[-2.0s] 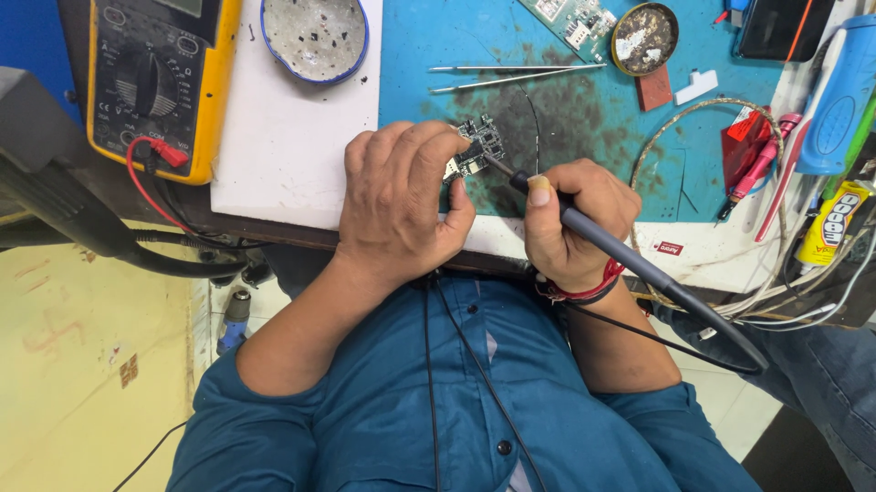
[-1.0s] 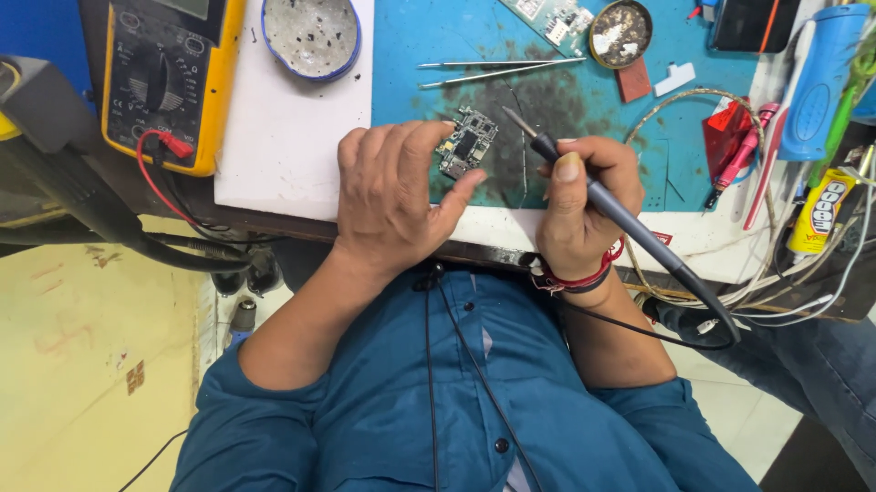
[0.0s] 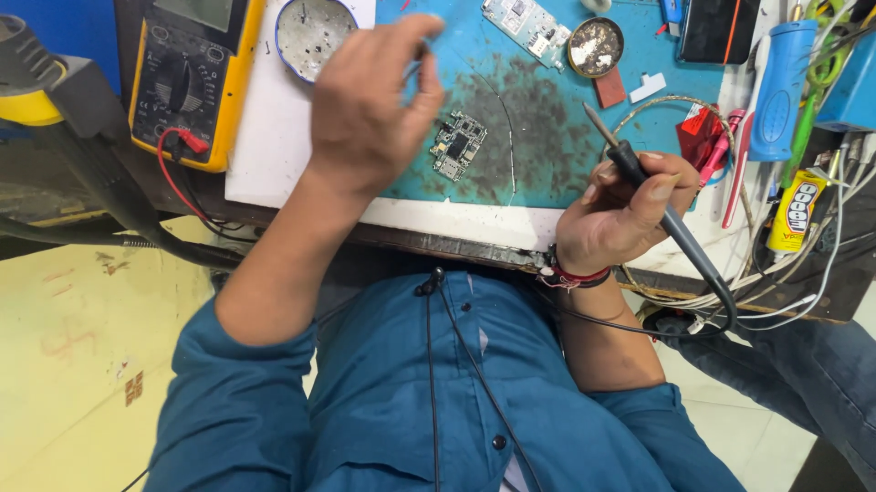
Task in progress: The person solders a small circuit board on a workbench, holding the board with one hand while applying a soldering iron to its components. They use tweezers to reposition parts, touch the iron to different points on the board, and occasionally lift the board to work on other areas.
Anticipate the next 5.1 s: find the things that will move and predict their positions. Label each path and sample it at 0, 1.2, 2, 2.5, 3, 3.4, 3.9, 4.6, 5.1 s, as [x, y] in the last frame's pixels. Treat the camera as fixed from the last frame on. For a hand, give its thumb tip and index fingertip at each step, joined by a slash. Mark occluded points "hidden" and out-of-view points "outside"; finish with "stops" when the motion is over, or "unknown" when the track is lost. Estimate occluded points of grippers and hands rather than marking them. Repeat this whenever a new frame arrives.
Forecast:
grey soldering iron: [657, 205] [628, 212] [623, 207] [579, 189] [600, 224] [604, 226] [600, 225] stops
metal tweezers: hidden [249, 52] [229, 57] [376, 117] [408, 127] [408, 128] [416, 132] [402, 103] [411, 104]
left hand: [425, 68]/[423, 35] [282, 44]/[264, 35] [264, 49]/[241, 41] [413, 121]/[397, 108] [440, 137]/[429, 123] [443, 137]/[432, 122] [447, 138]/[436, 126] [439, 114]/[436, 102] [464, 14]/[458, 25]
right hand: [672, 187]/[651, 163] [618, 182]/[611, 166] [609, 178]/[607, 160] [544, 156]/[563, 141] [547, 167]/[545, 172] [542, 170]/[544, 179] [531, 168]/[537, 179] [526, 164]/[534, 176] [525, 161]/[529, 171]

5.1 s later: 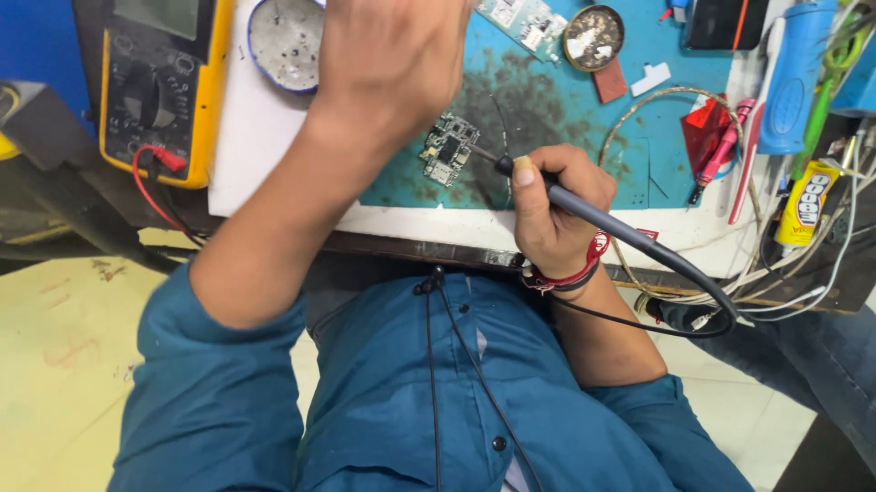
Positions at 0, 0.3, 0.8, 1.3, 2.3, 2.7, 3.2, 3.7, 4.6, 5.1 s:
grey soldering iron: [600, 220] [603, 213] [606, 207] [603, 217] [583, 240] stops
metal tweezers: [398, 123] [403, 126] [398, 146] [408, 150] [404, 157] [404, 158] [405, 161] [424, 171] [400, 142] [401, 143]
left hand: [452, 8]/[446, 20] [434, 122]/[448, 96] [424, 154]/[427, 119] [438, 151]/[431, 124] [437, 149]/[428, 144] [435, 151]/[426, 146] [435, 152]/[427, 147] [458, 163]/[442, 148] [443, 143]/[435, 134] unknown
right hand: [521, 161]/[526, 170] [535, 156]/[538, 163] [546, 153]/[546, 157] [527, 161]/[531, 169] [512, 172]/[524, 186] stops

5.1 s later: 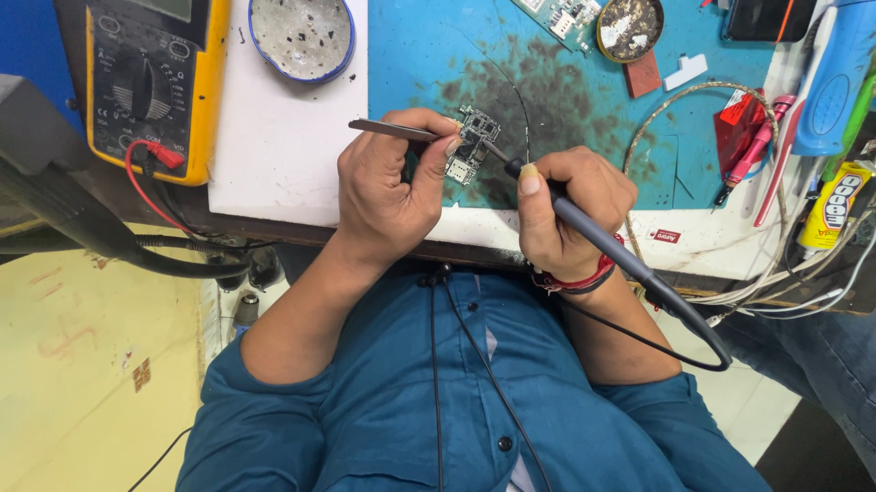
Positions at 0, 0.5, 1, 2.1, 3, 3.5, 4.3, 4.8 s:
grey soldering iron: [598, 238] [600, 237] [600, 236] [600, 238] [601, 245] [600, 245] [598, 244] [549, 201]
right hand: [525, 165]/[538, 177] [528, 165]/[540, 177] [529, 165]/[540, 177] [525, 168]/[538, 180] [524, 169]/[536, 181] [525, 171]/[536, 184] [521, 170]/[532, 183] [511, 155]/[514, 125]

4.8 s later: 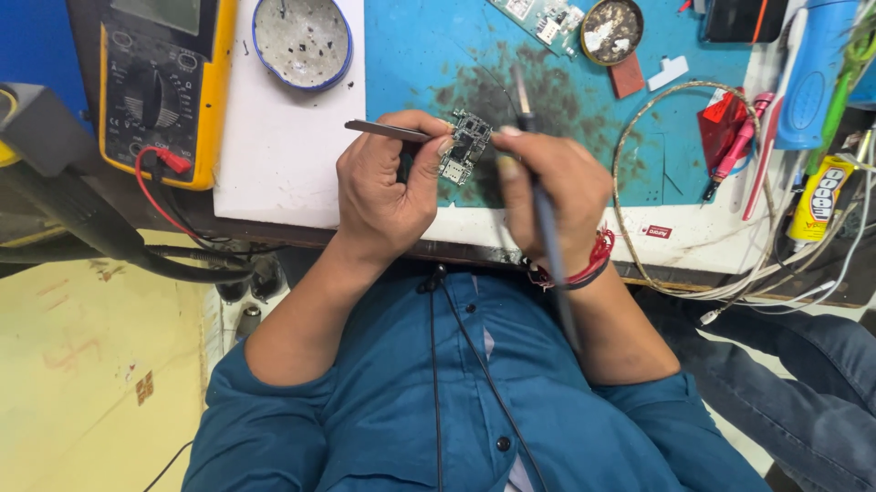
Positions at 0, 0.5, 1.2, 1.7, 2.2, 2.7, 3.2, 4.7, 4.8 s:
small dark circuit board: [463, 145] [455, 123] [463, 128] [467, 134] stops
grey soldering iron: [542, 202] [497, 166] [584, 240] stops
metal tweezers: [402, 134] [378, 112] [409, 109] [418, 121] stops
left hand: [444, 136]/[438, 125] [423, 113]/[413, 99] [447, 120]/[438, 111] [457, 133]/[444, 121] stops
right hand: [504, 160]/[506, 130] [459, 152]/[492, 96] [518, 176]/[527, 179] [519, 179]/[529, 182] stops

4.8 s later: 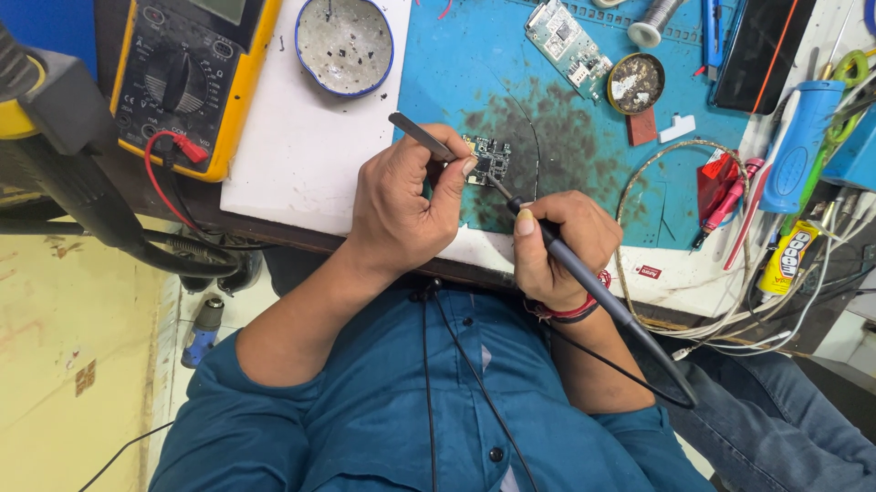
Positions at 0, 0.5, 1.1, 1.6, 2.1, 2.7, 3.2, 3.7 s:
left hand: [471, 159]/[461, 147] [470, 159]/[460, 147] [469, 157]/[459, 148] [461, 153]/[453, 144] [458, 147]/[449, 141] stops

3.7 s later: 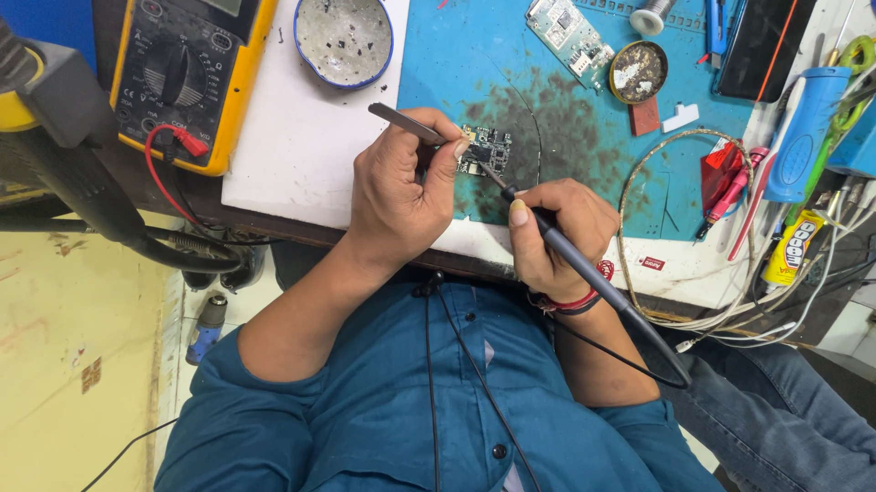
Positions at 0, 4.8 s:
grey soldering iron: [579, 262] [611, 61]
right hand: [519, 199]/[527, 200] [535, 42]/outside

